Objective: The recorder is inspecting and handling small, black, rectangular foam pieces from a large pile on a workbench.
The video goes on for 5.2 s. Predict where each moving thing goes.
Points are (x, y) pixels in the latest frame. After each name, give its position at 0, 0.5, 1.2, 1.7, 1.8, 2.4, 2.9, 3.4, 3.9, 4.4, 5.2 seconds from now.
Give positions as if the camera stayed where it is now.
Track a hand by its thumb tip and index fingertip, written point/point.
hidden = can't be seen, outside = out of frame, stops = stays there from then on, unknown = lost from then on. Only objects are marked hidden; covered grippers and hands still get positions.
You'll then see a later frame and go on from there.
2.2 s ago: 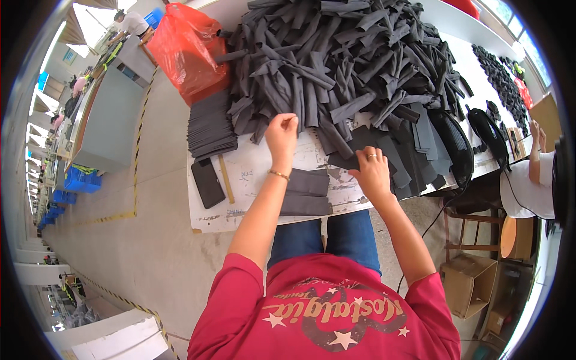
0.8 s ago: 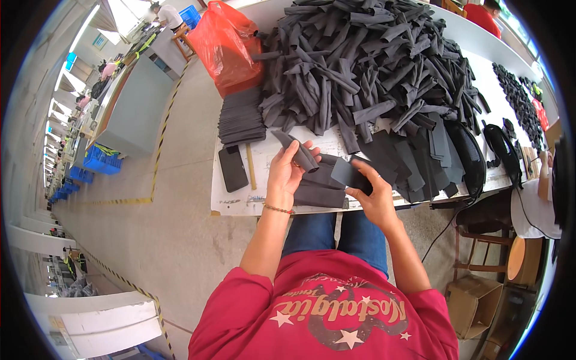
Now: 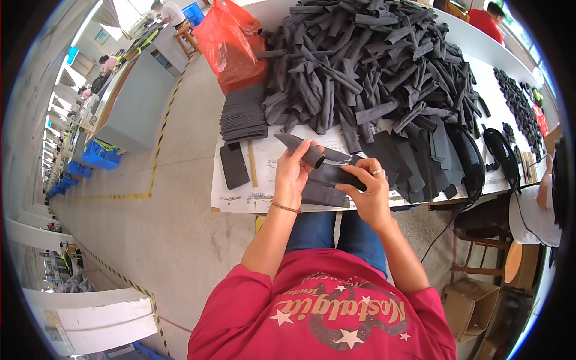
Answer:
dark grey fabric sleeve: (301, 149) (306, 152) (294, 154) (304, 157) (305, 160) (303, 156) (301, 154) (313, 167) (318, 160) (323, 174) (323, 174)
flat black rectangular insert: (340, 176) (338, 162) hidden hidden hidden hidden hidden hidden hidden hidden hidden
dark grey fabric sleeve: (336, 155) (336, 155) (336, 155) (336, 155) (336, 155) (336, 155) (336, 155) (336, 155) (336, 155) (336, 155) (322, 120)
left hand: (307, 141)/(308, 143) (313, 143)/(316, 145) (316, 151)/(330, 148) (324, 153)/(338, 149) (305, 145)/(318, 139) (309, 148)/(322, 140) (297, 144)/(312, 132) (281, 156)/(288, 149) (293, 140)/(296, 137) (309, 130)/(308, 128) (316, 127)/(315, 128)
right hand: (342, 188)/(348, 168) (349, 173)/(349, 163) (326, 181)/(329, 166) (340, 185)/(344, 176) (341, 186)/(344, 179) (338, 181)/(340, 177) (330, 169)/(340, 171) (343, 178)/(350, 174) (345, 159)/(344, 162) (364, 175)/(369, 164) (362, 175)/(377, 166)

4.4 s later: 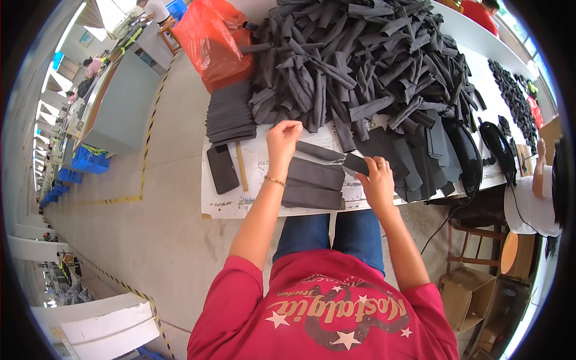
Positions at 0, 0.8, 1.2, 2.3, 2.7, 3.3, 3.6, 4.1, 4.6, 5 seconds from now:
dark grey fabric sleeve: (319, 151) (310, 125) (307, 140) (297, 160) (290, 162) (286, 162) (287, 162) (287, 162) (283, 160) (301, 170)
flat black rectangular insert: (358, 165) (364, 164) (353, 173) (333, 180) hidden hidden hidden hidden hidden hidden
left hand: (301, 127)/(300, 126) (309, 125)/(307, 125) (306, 139)/(311, 137) (318, 153)/(335, 152) (317, 156)/(334, 153) (303, 151)/(320, 145) (306, 153)/(322, 146) (308, 154)/(322, 147) (287, 144)/(306, 132) (269, 153)/(279, 142)
right hand: (360, 174)/(365, 162) (359, 176)/(375, 166) (351, 182)/(359, 163) (331, 191)/(335, 171) (333, 190)/(336, 177) (335, 187)/(338, 183) (334, 186)/(336, 180) (334, 184)/(334, 180) (330, 172)/(336, 175) (338, 176)/(344, 174)

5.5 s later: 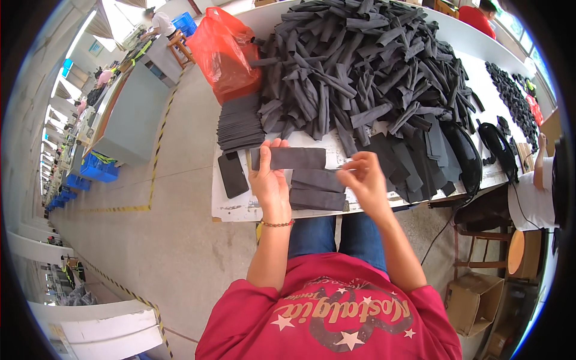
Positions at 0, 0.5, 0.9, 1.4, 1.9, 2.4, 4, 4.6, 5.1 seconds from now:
dark grey fabric sleeve: (288, 158) (278, 167) (311, 196) (326, 199) stops
dark grey fabric sleeve: hidden hidden hidden (344, 144) (316, 144) (295, 155) (298, 159) (293, 163) (291, 169)
flat black rectangular insert: hidden hidden hidden (368, 156) (366, 160) (347, 180) (341, 174) hidden hidden
left hand: (263, 146)/(269, 142) (254, 155)/(260, 149) (292, 183)/(287, 179) (346, 137)/(333, 139) (314, 143)/(317, 141) (292, 150)/(302, 149) (315, 155)/(315, 141) (313, 156)/(324, 149) (308, 161)/(319, 154)
right hand: (344, 172)/(354, 158) (345, 175)/(349, 164) (337, 194)/(339, 195) (370, 164)/(373, 156) (371, 167)/(375, 159) (345, 196)/(352, 173) (335, 182)/(340, 159) (337, 189)/(339, 181) (329, 189)/(330, 180)

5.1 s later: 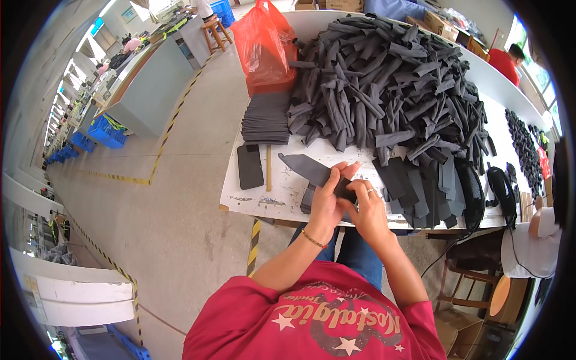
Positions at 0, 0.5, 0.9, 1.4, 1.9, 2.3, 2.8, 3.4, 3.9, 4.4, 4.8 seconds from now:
dark grey fabric sleeve: (315, 172) (328, 179) (324, 178) (340, 180) (333, 197) (318, 186) (319, 175) (318, 178) (322, 177) (327, 175) (331, 183)
left hand: (333, 168)/(344, 164) (324, 160)/(335, 154) (324, 164)/(338, 159) (351, 184)/(358, 194) (345, 200)/(348, 207) (330, 181)/(340, 186) (319, 163)/(333, 167) (321, 170)/(335, 174) (327, 168)/(342, 171) (325, 165)/(342, 161) (300, 161)/(313, 154)
right hand: (347, 199)/(350, 191) (364, 207)/(368, 202) (354, 203)/(357, 201) (359, 182)/(356, 169) (356, 195)/(359, 185) (366, 197)/(376, 189) (346, 210)/(349, 205) (349, 204)/(350, 200) (353, 202)/(354, 198) (358, 187)/(356, 190) (357, 196)/(360, 197)

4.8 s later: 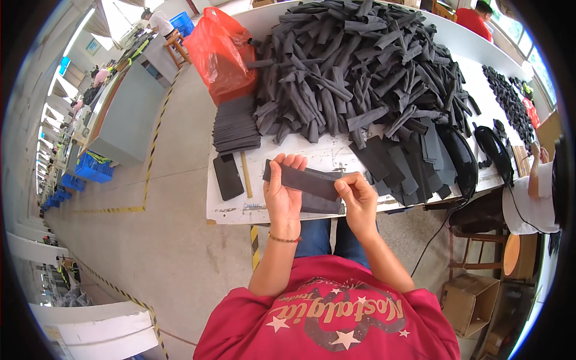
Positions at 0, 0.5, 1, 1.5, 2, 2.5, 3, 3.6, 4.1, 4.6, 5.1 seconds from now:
dark grey fabric sleeve: (303, 180) (313, 177) (314, 190) (337, 213) (330, 212) (328, 213) (307, 203) (320, 204) stops
dark grey fabric sleeve: hidden hidden hidden hidden hidden hidden hidden hidden (335, 137) (315, 156) (311, 152)
left hand: (269, 163)/(281, 154) (281, 172)/(286, 172) (293, 184)/(295, 185) (321, 205)/(323, 206) (300, 183)/(310, 183) (320, 211)/(322, 215) (295, 207)/(294, 211) (292, 189)/(277, 184) (338, 146)/(331, 142) (306, 143)/(321, 149) (313, 149)/(317, 144)
right hand: (335, 187)/(338, 187) (350, 189)/(341, 181) (336, 200)/(336, 194) (336, 194)/(332, 196) (331, 193)/(329, 194) (329, 188)/(327, 190) (334, 204)/(333, 197) (365, 155)/(370, 153) (338, 164)/(342, 161) (362, 176)/(364, 172) (361, 181)/(375, 173)

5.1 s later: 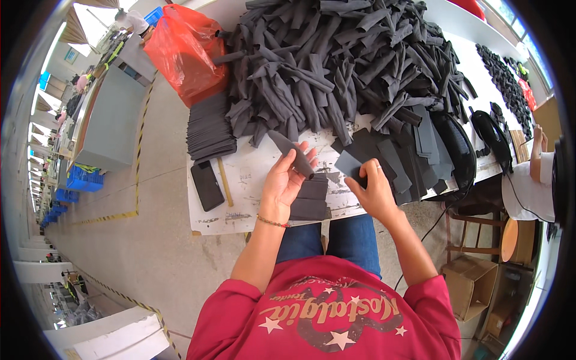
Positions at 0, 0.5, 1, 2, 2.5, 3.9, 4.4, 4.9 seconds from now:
dark grey fabric sleeve: (292, 154) (302, 156) (305, 157) (285, 166) (288, 168) (282, 182) (278, 185) (291, 184)
flat black rectangular insert: (352, 167) (346, 185) (347, 171) hidden hidden hidden hidden hidden
left hand: (293, 151)/(297, 145) (298, 153)/(306, 152) (307, 156)/(310, 149) (312, 162)/(329, 157) (285, 154)/(300, 142) (256, 172)/(259, 166) (247, 173)/(249, 164) (263, 166)/(268, 161)
right hand: (349, 183)/(365, 174) (344, 198)/(350, 178) (355, 180)/(355, 170) (324, 196)/(330, 183) (333, 190)/(338, 187) (318, 187)/(324, 185) (310, 195)/(314, 181) (321, 190)/(323, 190)

